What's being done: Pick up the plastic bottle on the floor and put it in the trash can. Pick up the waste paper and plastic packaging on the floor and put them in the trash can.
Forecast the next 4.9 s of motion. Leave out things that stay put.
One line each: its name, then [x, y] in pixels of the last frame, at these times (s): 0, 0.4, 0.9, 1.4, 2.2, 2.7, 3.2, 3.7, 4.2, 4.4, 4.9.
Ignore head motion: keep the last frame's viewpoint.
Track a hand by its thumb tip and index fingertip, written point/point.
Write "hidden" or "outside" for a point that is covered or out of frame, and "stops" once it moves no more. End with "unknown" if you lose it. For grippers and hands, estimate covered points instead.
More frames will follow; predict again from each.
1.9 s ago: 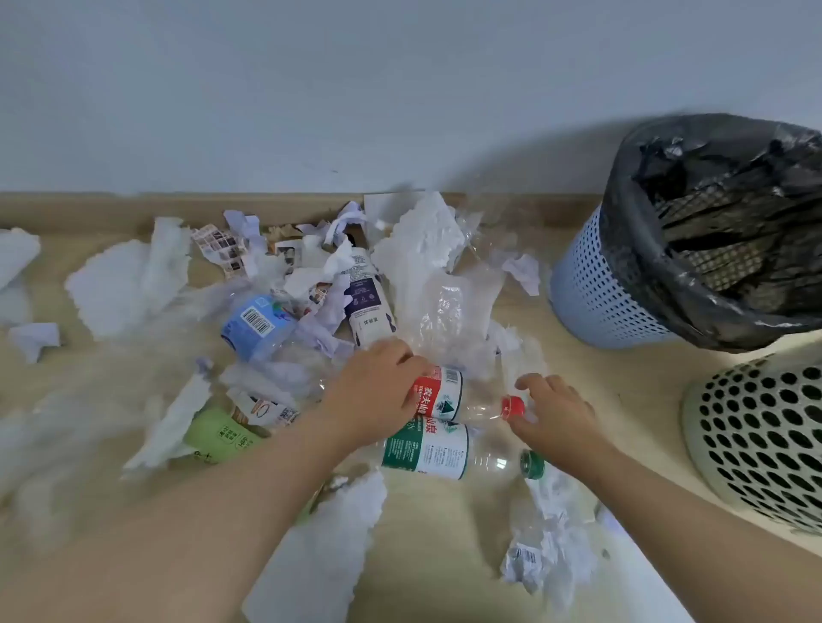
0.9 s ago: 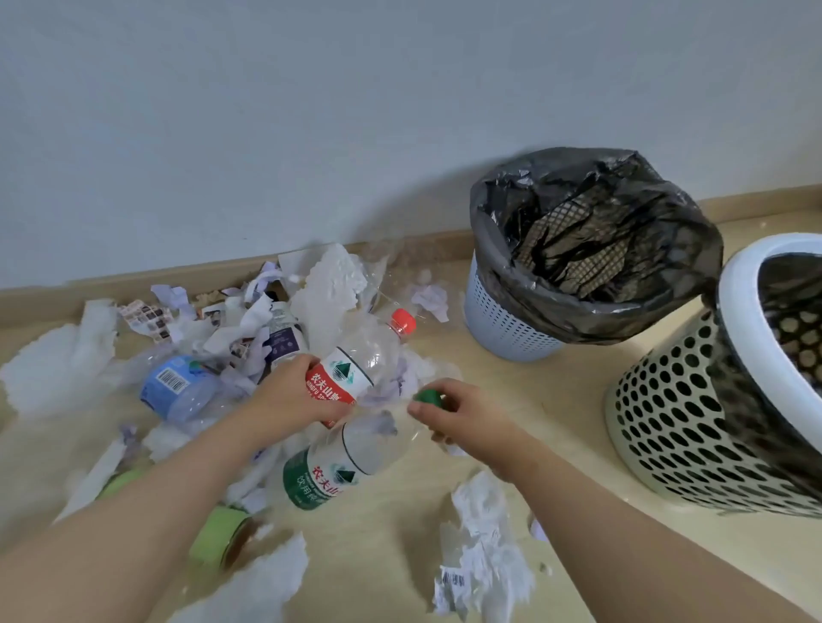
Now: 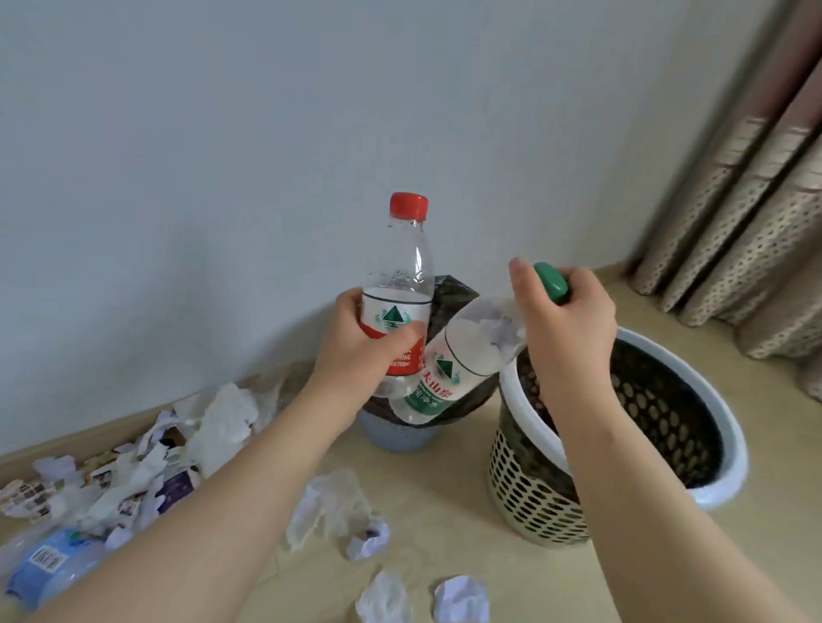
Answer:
red-capped plastic bottle: [397, 306] [574, 319] [531, 453] stops
green-capped plastic bottle: [462, 355] [686, 324] [594, 465] [594, 465] hidden hidden hidden hidden hidden hidden hidden
white-rimmed perforated trash basket: [616, 437] [616, 437] [587, 429] [544, 457] [586, 450] stops
blue trash can with black liner: [430, 372] [430, 372] [430, 372] [430, 372] [430, 372] [430, 372] [399, 353] [373, 397] [332, 423] stops
left hand: [416, 322]/[381, 289] [625, 346]/[579, 300] [557, 423]/[526, 369] [454, 427]/[438, 397] [226, 428]/[229, 423] [237, 461]/[251, 456] [364, 413]/[384, 373] [312, 449]/[343, 441] [214, 518]/[228, 488] [237, 597]/[258, 557] outside
right hand: [516, 254]/[533, 285] [722, 277]/[738, 289] [594, 418]/[592, 424] [516, 441]/[517, 449] [276, 397]/[279, 407] [327, 471]/[331, 459] [416, 485]/[426, 465] [424, 475]/[423, 476] [331, 575]/[344, 579] [309, 595]/[317, 594] outside/[403, 612]

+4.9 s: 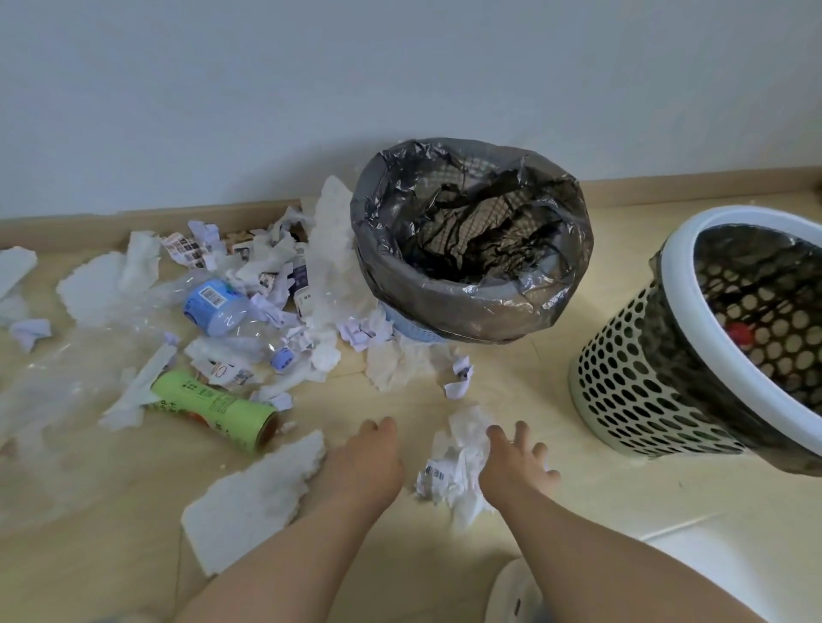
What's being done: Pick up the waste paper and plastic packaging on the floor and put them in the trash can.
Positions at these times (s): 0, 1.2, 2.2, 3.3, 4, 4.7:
crumpled white paper wad: [457, 468] [435, 408] [462, 372] [392, 368] [486, 220] hidden
crumpled lilac paper: hidden [480, 396] hidden hidden [519, 192] hidden
thin white tissue scrap: [398, 364] [398, 364] [395, 354] hidden [425, 205] hidden
left hand: [387, 450]/[392, 428] [339, 384]/[349, 378] [370, 399]/[403, 361] [312, 312]/[288, 314] [412, 205]/[422, 193] [416, 223]/[435, 216]
right hand: [506, 470]/[490, 427] [475, 410]/[485, 380] [461, 372]/[457, 356] [364, 355]/[363, 334] [489, 184]/[505, 199] [477, 216]/[469, 220]

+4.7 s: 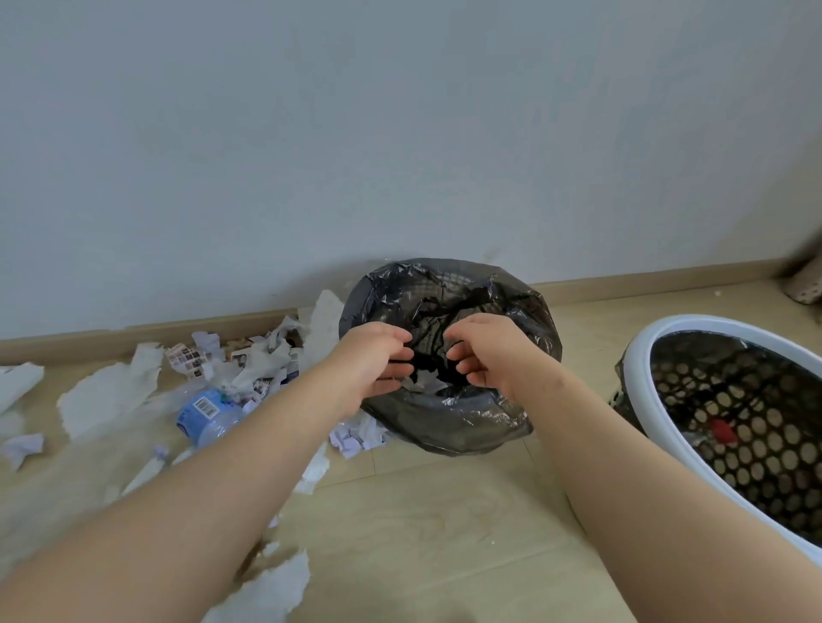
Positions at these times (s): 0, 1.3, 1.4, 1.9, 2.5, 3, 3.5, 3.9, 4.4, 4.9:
bunch of lilac and white paper scraps: [357, 435] [357, 435] [357, 435] [353, 440] [345, 471] [347, 462] [423, 496] [375, 475] [317, 538] [348, 532]
small crumpled white paper scraps: [311, 465] [311, 465] [311, 465] [311, 465] [299, 478] [315, 475] [353, 499] [299, 460] [252, 547] [270, 529]
left hand: [396, 342]/[412, 336] [311, 522]/[311, 536] [291, 486]/[292, 499] [274, 511]/[287, 476] [270, 499]/[275, 492] [307, 487]/[301, 467] [345, 482]/[364, 452] [300, 460]/[298, 459] [237, 552]/[253, 534] [274, 531]/[254, 541]
right hand: [450, 334]/[443, 337] [370, 539]/[378, 538] [343, 513]/[348, 512] [363, 456]/[355, 441] [349, 499]/[326, 476] [363, 467]/[350, 451] [422, 489]/[412, 481] [374, 476]/[368, 471] [341, 561]/[317, 546] [355, 517]/[343, 501]

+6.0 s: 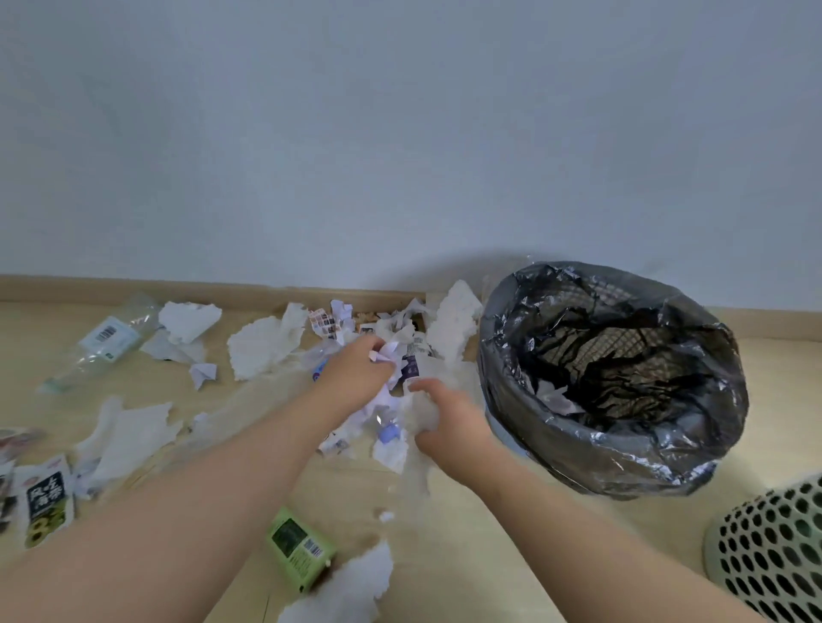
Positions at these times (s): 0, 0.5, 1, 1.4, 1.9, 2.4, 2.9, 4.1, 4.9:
bunch of lilac and white paper scraps: [419, 430] [614, 354] [604, 364] [552, 381] stops
small crumpled white paper scraps: [387, 355] [476, 356] [576, 357] hidden hidden hidden hidden hidden hidden
green drink carton: [298, 547] [298, 547] [298, 547] [298, 547] [298, 547] [298, 547] [294, 541] [429, 425] [430, 449]
large torn white paper towel: [347, 591] [347, 591] [347, 591] [347, 591] [347, 591] [347, 591] [347, 591] outside [331, 600]
right hand: [431, 428]/[408, 382] [615, 354]/[650, 346] [633, 344]/[678, 348] [625, 358]/[617, 345] [470, 371]/[461, 358] [404, 466]/[397, 457] [377, 528]/[378, 504] [419, 487]/[431, 484] [427, 506]/[442, 503]

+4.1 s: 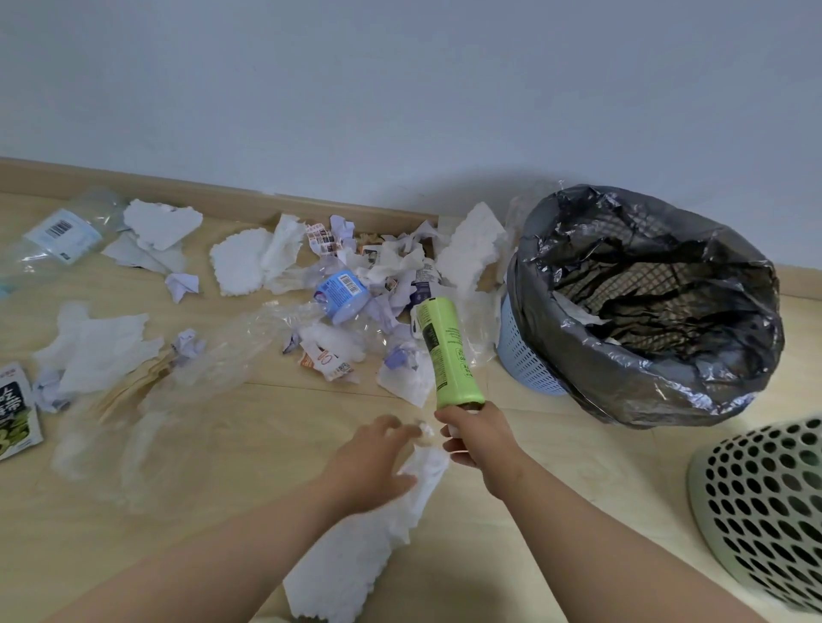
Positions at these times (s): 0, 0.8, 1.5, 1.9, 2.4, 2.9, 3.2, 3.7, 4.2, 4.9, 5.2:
green drink carton: [447, 353] [444, 378] [548, 250] outside outside outside hidden hidden hidden hidden hidden
large torn white paper towel: [360, 546] [343, 519] [482, 339] [751, 419] outside outside outside [802, 349] [744, 310] [631, 303] [617, 317]
left hand: [416, 468]/[422, 422] [396, 429]/[393, 410] [503, 150]/[498, 139] [787, 160]/[788, 134] outside outside outside [741, 150]/[686, 144] [530, 189]/[528, 183] [539, 239]/[536, 228] [561, 245]/[571, 240]
right hand: [435, 414]/[448, 412] [444, 432]/[457, 431] [582, 211]/[592, 226] outside outside outside outside outside [799, 293]/[810, 269] [675, 313]/[666, 316] [659, 284]/[635, 293]

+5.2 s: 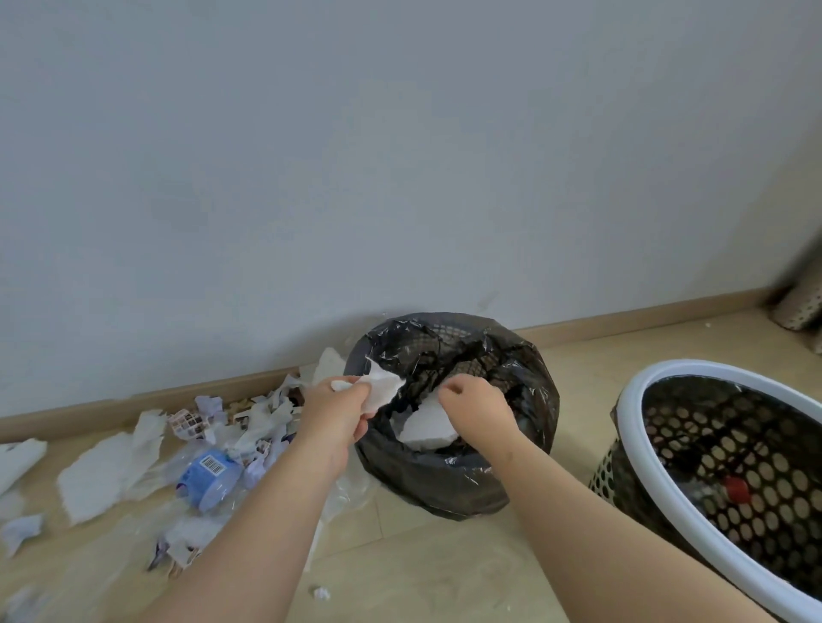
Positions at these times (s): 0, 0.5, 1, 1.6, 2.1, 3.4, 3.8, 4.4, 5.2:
clear plastic film: [103, 559] [103, 559] [103, 559] [103, 559] [90, 580] [261, 541] [362, 554] [415, 538] [408, 546]
left hand: [361, 384]/[362, 380] [367, 372]/[375, 359] [363, 392]/[370, 385] [306, 418]/[315, 413] [99, 570]/[101, 538] [229, 542]/[232, 525] [271, 478]/[280, 473] [339, 474]/[327, 481] [342, 481]/[335, 468]
right hand: [445, 389]/[436, 399] [383, 397]/[385, 382] [446, 425]/[445, 419] [350, 385]/[336, 379] [297, 524]/[286, 510] [244, 560]/[251, 550] [380, 507]/[372, 511] [430, 507]/[432, 481] [431, 519]/[426, 516]

